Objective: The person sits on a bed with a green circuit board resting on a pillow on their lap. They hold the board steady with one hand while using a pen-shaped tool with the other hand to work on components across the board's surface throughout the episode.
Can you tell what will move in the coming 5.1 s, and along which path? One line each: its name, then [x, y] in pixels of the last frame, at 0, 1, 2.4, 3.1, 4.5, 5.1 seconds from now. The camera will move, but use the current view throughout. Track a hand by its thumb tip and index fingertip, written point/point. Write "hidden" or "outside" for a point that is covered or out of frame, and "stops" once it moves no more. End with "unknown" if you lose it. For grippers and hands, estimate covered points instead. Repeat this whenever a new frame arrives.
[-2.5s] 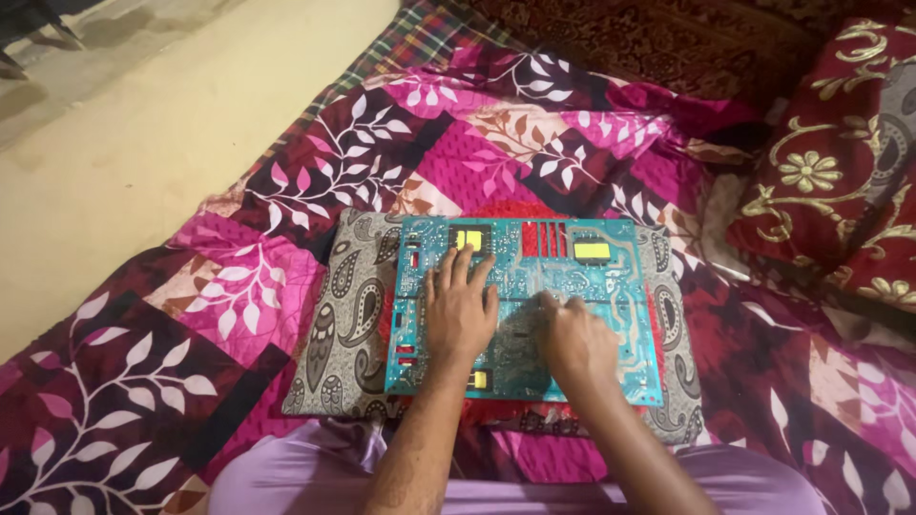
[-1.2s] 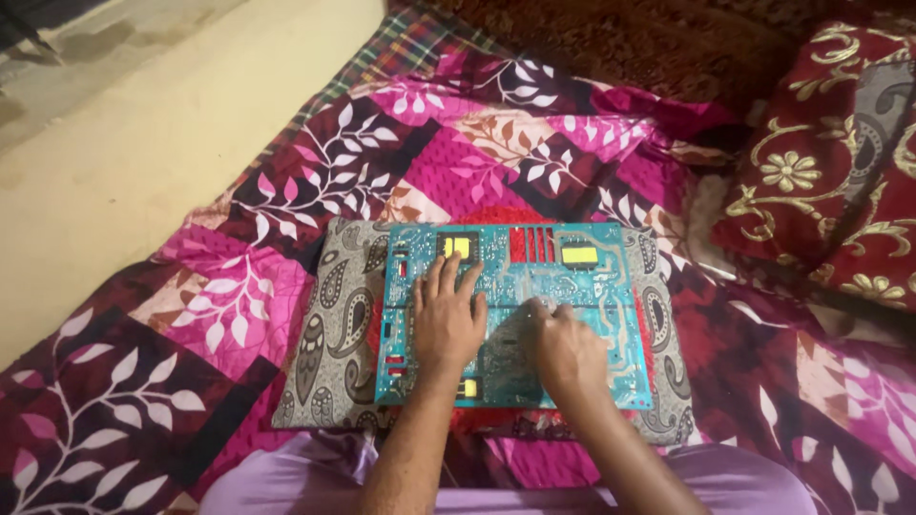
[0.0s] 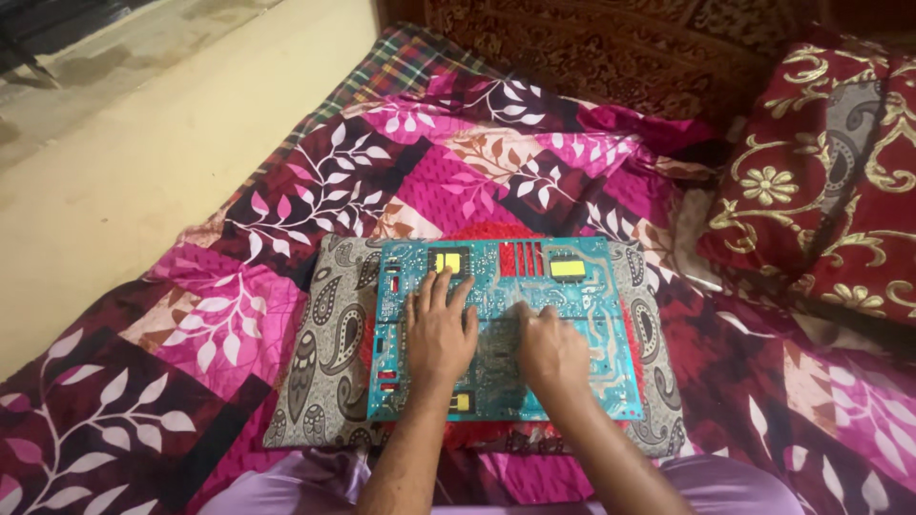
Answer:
right hand: [532, 326]/[523, 310] [534, 345]/[526, 315] [533, 343]/[521, 313] stops

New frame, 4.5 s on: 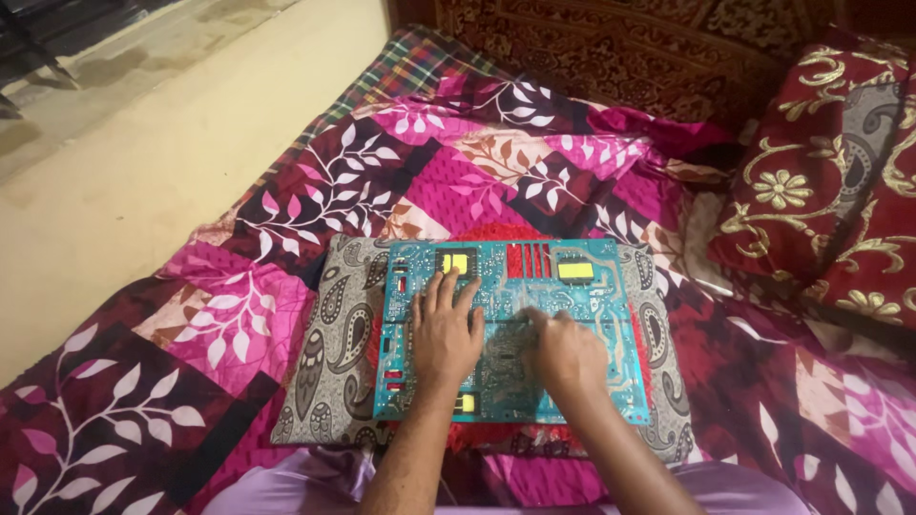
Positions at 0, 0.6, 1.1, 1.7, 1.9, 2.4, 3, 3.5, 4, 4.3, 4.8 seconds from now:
thin dark pen-shaped tool: [540, 319] [532, 310] [534, 312] [541, 329] [533, 309] [573, 306] [566, 282] [565, 297] [567, 300] [565, 304] [550, 295]
right hand: [537, 346]/[526, 312] [538, 341]/[522, 304] [543, 334]/[525, 302] [535, 344]/[530, 325] [542, 323]/[524, 299] [571, 291]/[556, 273] [552, 286]/[544, 284] [535, 293]/[535, 288] stops

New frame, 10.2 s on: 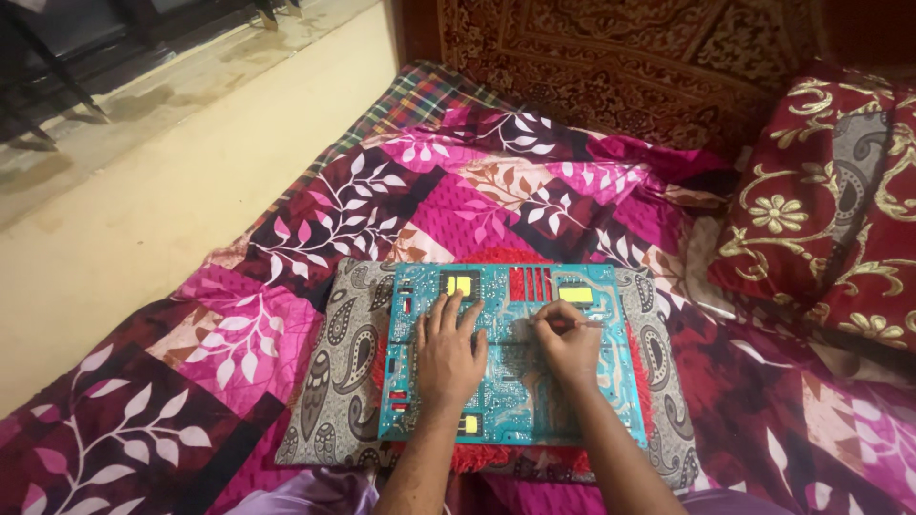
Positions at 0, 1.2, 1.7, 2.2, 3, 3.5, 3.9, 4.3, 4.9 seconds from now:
right hand: [538, 319]/[539, 320] [530, 337]/[527, 334] [529, 335]/[529, 333] [527, 326]/[526, 321] stops

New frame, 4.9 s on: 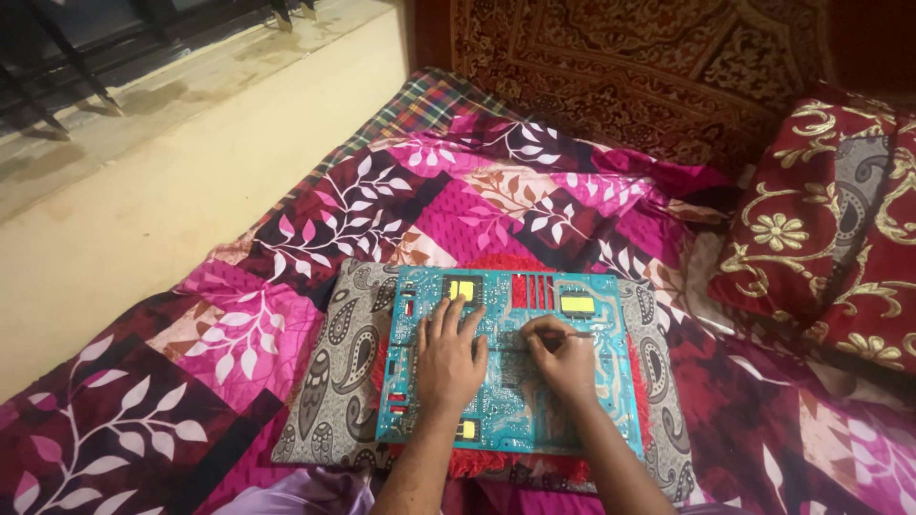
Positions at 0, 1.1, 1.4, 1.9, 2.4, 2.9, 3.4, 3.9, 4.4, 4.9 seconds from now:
thin dark pen-shaped tool: [557, 335] [557, 336] [557, 336] [568, 332] [576, 328] [579, 340] stops
right hand: [530, 337]/[528, 331] [531, 339]/[527, 333] [530, 335]/[528, 331] [549, 331]/[543, 324] [550, 332]/[552, 321] [553, 336]/[557, 336] stops

